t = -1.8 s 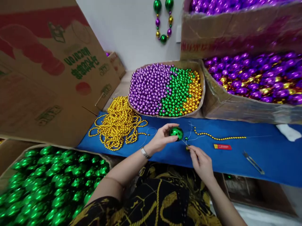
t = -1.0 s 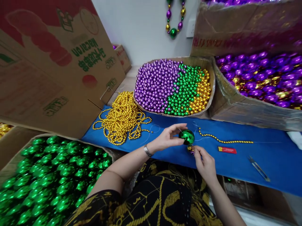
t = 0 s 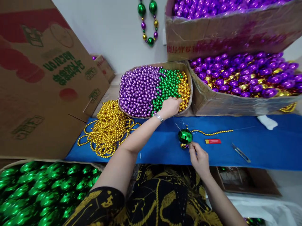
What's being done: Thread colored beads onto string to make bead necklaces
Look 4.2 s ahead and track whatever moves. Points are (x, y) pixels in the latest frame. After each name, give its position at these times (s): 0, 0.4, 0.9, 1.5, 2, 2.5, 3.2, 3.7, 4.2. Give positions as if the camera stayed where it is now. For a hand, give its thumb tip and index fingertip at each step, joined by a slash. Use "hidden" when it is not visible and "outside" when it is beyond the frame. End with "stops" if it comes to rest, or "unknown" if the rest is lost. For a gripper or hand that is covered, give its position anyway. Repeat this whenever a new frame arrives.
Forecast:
large green bead: (185, 136) (181, 135) (178, 136) (171, 143) (178, 144) (176, 139) (174, 132) stops
needle with string: (178, 127) (175, 127) (172, 129) (176, 138) (190, 147) (214, 142) (251, 135) (223, 135) (187, 137)
small gold bead: hidden (170, 119) (168, 124) (174, 139) (183, 143) (179, 138) stops
large purple bead: hidden hidden hidden hidden hidden hidden hidden (208, 98) (174, 119)
left hand: (179, 107)/(182, 106) (169, 119)/(170, 116) (170, 127)/(168, 121) (172, 138)/(175, 136) (180, 148)/(183, 140) (175, 137)/(179, 128) (233, 90)/(225, 86) (212, 100)/(212, 92) (172, 117)/(174, 114)
right hand: (191, 146)/(187, 146) (187, 146)/(184, 145) (184, 148)/(180, 145) (176, 143)/(172, 138) (197, 143)/(190, 142) unknown

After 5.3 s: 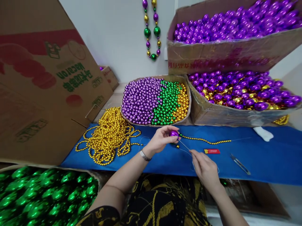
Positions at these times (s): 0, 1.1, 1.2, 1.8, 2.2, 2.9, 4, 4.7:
needle with string: (184, 146) (183, 148) (183, 148) (182, 146) (182, 147) (177, 142) (180, 140) (175, 139)
large purple bead: (174, 135) (172, 137) (172, 137) (172, 137) (172, 137) (182, 147) (186, 147) (182, 147)
left hand: (178, 138)/(178, 130) (176, 143)/(176, 132) (177, 144)/(175, 133) (176, 144)/(175, 132) (175, 142)/(174, 133) (174, 139)/(175, 131) (174, 118)/(176, 120) (163, 128)/(165, 125)
right hand: (193, 157)/(188, 150) (189, 156)/(186, 151) (189, 155)/(186, 151) (188, 155)/(184, 151) (188, 154)/(183, 152) (188, 154)/(183, 151) (191, 154)/(188, 152) (186, 155)/(183, 151)

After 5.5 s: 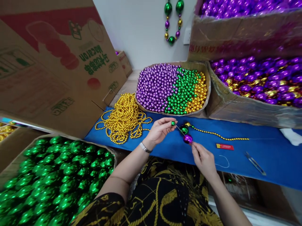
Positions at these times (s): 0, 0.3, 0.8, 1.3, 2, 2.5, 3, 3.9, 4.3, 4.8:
needle with string: (181, 131) (178, 133) (176, 141) (179, 139) (193, 147) (195, 144) (186, 142) (182, 142) (187, 143) (194, 145)
large purple bead: (188, 139) (186, 141) (181, 147) (184, 144) (190, 143) (192, 141) (184, 141) (180, 139) (185, 140) (191, 142)
small green bead: (173, 124) (171, 126) (172, 133) (176, 133) (189, 137) (190, 135) (180, 134) (176, 134) (182, 134) (189, 136)
left hand: (173, 123)/(175, 120) (171, 126)/(172, 122) (172, 133)/(171, 130) (176, 133)/(176, 131) (189, 135)/(188, 135) (191, 133)/(190, 133) (180, 134)/(181, 135) (176, 132)/(177, 132) (183, 131)/(182, 130) (188, 133)/(187, 132)
right hand: (193, 147)/(189, 144) (191, 150)/(188, 146) (187, 155)/(184, 151) (190, 152)/(186, 148) (194, 149)/(191, 146) (196, 148)/(193, 146) (187, 144)/(184, 141) (183, 145)/(180, 141) (189, 146)/(186, 142) (195, 149)/(192, 145)

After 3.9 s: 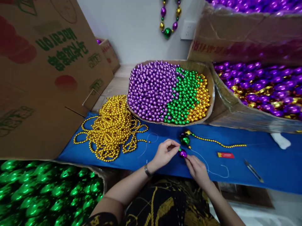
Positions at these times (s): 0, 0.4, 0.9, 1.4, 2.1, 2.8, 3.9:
needle with string: (185, 157) (192, 159) (198, 159) (193, 160) (197, 154) (221, 159) (209, 152)
large purple bead: (183, 153) (187, 154) (192, 154) (186, 155) (194, 153) stops
small green bead: (180, 149) (185, 149) (190, 150) (183, 152) (198, 152) stops
left hand: (180, 148)/(180, 147) (188, 148)/(186, 145) (195, 150)/(192, 147) (187, 152)/(186, 151) (197, 156)/(198, 149) (226, 135)/(229, 134) (257, 111)/(261, 105)
right hand: (187, 160)/(183, 156) (194, 161)/(190, 157) (200, 164)/(196, 159) (192, 161)/(189, 153) (199, 161)/(193, 157) (218, 169)/(210, 163) (213, 167)/(207, 160)

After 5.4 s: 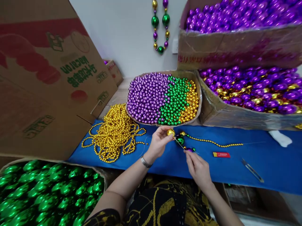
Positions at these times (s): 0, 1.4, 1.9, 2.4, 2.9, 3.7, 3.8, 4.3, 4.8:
needle with string: (180, 144) (181, 139) (195, 136) (193, 138) (190, 137) (178, 136) (179, 136) (201, 131) (252, 131)
large gold bead: (171, 133) (188, 148) (199, 148) (198, 150) (196, 148) (186, 147) (187, 148) (206, 144) (250, 147)
small green bead: hidden hidden hidden hidden (175, 115) (171, 128) (171, 129) (173, 131) hidden
left hand: (174, 135)/(171, 129) (175, 138)/(177, 131) (168, 122)/(168, 122) (175, 115)/(177, 115) (175, 117)/(178, 114) (170, 128)/(171, 126) (170, 128)/(171, 125) (172, 131)/(173, 128) (185, 149)/(187, 146)
right hand: (188, 157)/(183, 151) (193, 157)/(189, 152) (201, 157)/(198, 156) (200, 158)/(198, 157) (199, 157)/(196, 154) (191, 155)/(188, 154) (190, 156)/(187, 154) (207, 154)/(204, 153) (241, 157)/(237, 155)

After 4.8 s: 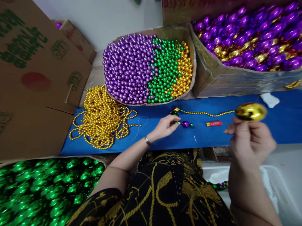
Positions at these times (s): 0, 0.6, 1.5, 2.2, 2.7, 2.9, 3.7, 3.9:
needle with string: (255, 94) (259, 86) (186, 104) (171, 113) (172, 121) (174, 125) (200, 115) (204, 108)
large gold bead: (250, 112) (249, 109) (192, 116) (180, 122) (177, 126) (177, 127) (199, 143) (191, 130)
small purple bead: hidden hidden hidden (161, 104) (168, 118) (173, 124) (196, 137) (199, 133)
left hand: (179, 124)/(181, 121) (175, 117)/(178, 113) (147, 82)/(150, 83) (161, 103)/(163, 100) (170, 119)/(168, 113) (172, 122)/(173, 122) (192, 139)/(197, 133) (183, 130)/(192, 124)
right hand: (239, 124)/(234, 122) (239, 121)/(236, 118) (195, 125)/(192, 125) (187, 130)/(183, 128) (182, 132)/(179, 130) (182, 132)/(180, 129) (203, 126)/(198, 125) (209, 126)/(203, 124)

